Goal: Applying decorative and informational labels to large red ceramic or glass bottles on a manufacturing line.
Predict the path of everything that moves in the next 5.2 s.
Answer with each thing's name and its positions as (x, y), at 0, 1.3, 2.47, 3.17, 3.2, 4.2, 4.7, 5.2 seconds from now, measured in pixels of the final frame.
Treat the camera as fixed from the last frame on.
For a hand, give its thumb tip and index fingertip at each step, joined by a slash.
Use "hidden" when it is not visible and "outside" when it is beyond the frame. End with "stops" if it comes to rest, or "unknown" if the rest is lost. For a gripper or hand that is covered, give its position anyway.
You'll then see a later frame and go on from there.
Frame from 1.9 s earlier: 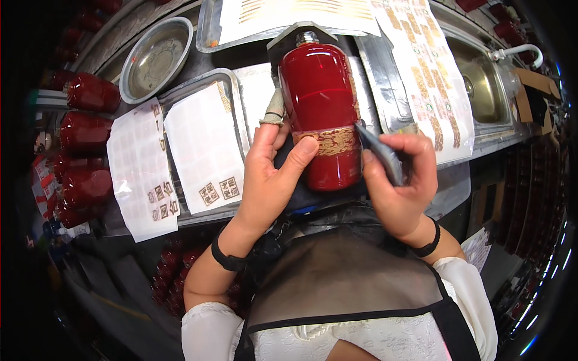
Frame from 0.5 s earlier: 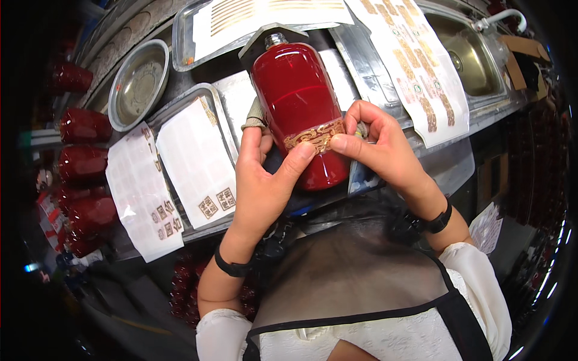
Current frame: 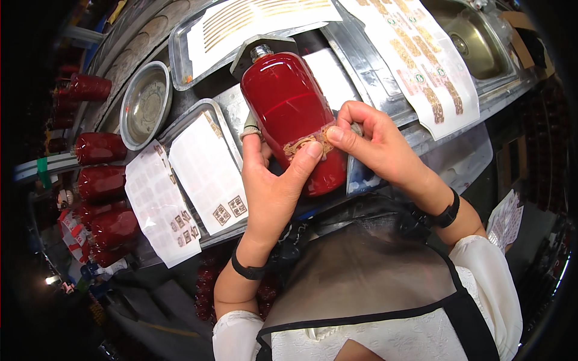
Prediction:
blue scraper card: (361, 176) (361, 176) (361, 176) (361, 176) (361, 176) (361, 176) (385, 121) (322, 183)
left hand: (315, 143)/(284, 119) (307, 149)/(276, 114) (302, 148)/(273, 114) (298, 153)/(274, 118) (298, 153)/(274, 117) (289, 152)/(269, 111) (292, 152)/(273, 112) (295, 154)/(278, 116)
right hand: (327, 134)/(344, 140) (337, 136)/(334, 127) (329, 138)/(335, 106) (335, 136)/(336, 104) (335, 135)/(336, 103) (323, 146)/(337, 102) (386, 92)/(379, 91) (321, 185)/(303, 176)

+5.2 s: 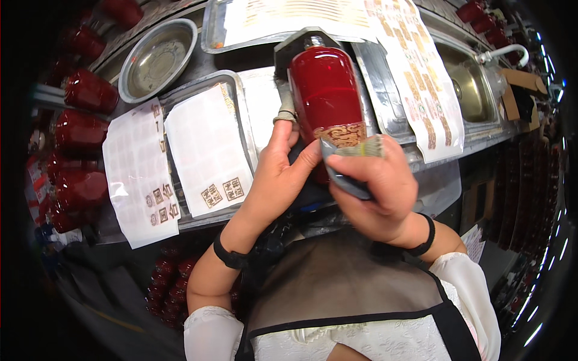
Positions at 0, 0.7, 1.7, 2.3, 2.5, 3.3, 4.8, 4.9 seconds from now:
blue scraper card: (343, 173) (358, 124) (336, 133) (393, 157) (345, 188) (396, 134) (384, 141) (385, 150)
gold patterned decal band: (341, 135) (333, 138) (323, 140) (328, 138) (328, 136) (315, 138) (338, 137) (326, 139)
left hand: (323, 141)/(308, 105) (315, 148)/(297, 102) (337, 187)/(307, 127) (341, 180)/(306, 109) (338, 182)/(304, 110) (326, 184)/(349, 125) (350, 173)/(335, 95) (346, 180)/(315, 98)
right hand: (344, 174)/(344, 157) (352, 129)/(351, 108) (349, 160)/(340, 148) (377, 169)/(391, 156) (351, 201)/(357, 193) (389, 124)/(397, 113) (375, 130)/(381, 122) (381, 134)/(386, 126)

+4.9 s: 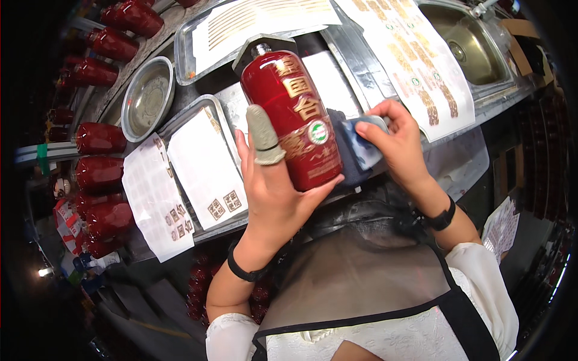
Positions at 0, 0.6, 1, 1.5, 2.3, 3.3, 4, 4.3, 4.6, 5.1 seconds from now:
blue scraper card: (365, 142) (372, 161) (372, 161) (372, 161) (372, 161) (372, 161) (310, 144) (359, 143) (338, 142) (363, 132)
gold patterned decal band: (294, 143) (306, 140) (308, 141) (301, 143) (299, 147) (295, 145) (308, 141) (314, 140) (298, 143) (304, 139)
left hand: (332, 179)/(265, 109) (280, 129)/(249, 101) (293, 134)/(260, 106) (312, 146)/(262, 109) (290, 138)/(252, 108) (310, 144)/(266, 115) (324, 180)/(253, 115) (319, 184)/(252, 120) (316, 184)/(245, 116) (311, 184)/(247, 105)
right hand: (363, 123)/(369, 112) (339, 113)/(335, 127) (322, 121)/(328, 130) (321, 137)/(330, 132) (341, 125)/(331, 125) (317, 137)/(332, 126) (313, 144)/(311, 118) (348, 124)/(352, 114) (338, 122)/(341, 112) (352, 118)/(356, 109)

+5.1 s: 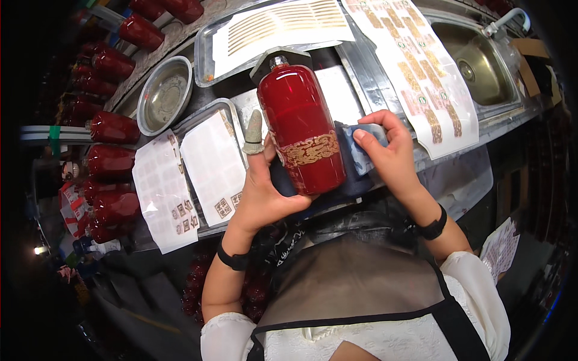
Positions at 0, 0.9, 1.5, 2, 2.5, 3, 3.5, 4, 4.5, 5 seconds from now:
blue scraper card: (365, 146) (363, 147) (337, 153) (346, 179) (354, 154) (361, 143) (335, 194) (329, 181) (337, 170) (368, 139)
gold patterned decal band: (309, 150) (304, 143) (300, 150) (324, 146) (311, 150) (315, 148) (304, 152) (311, 151) (322, 143) (326, 144)
left hand: (313, 193)/(258, 115) (303, 185)/(329, 134) (299, 189)/(304, 154) (314, 192)/(307, 145) (314, 189)/(271, 130) (309, 193)/(296, 145) (312, 186)/(272, 127) (315, 187)/(268, 122) (319, 181)/(301, 116) (314, 187)/(311, 149)
right hand: (355, 133)/(360, 125) (362, 135)/(364, 123) (346, 166)/(341, 151) (349, 186)/(340, 174) (348, 164)/(341, 153) (348, 153)/(346, 139) (341, 185)/(329, 174) (337, 189)/(323, 179) (335, 182)/(323, 173) (350, 151)/(352, 136)

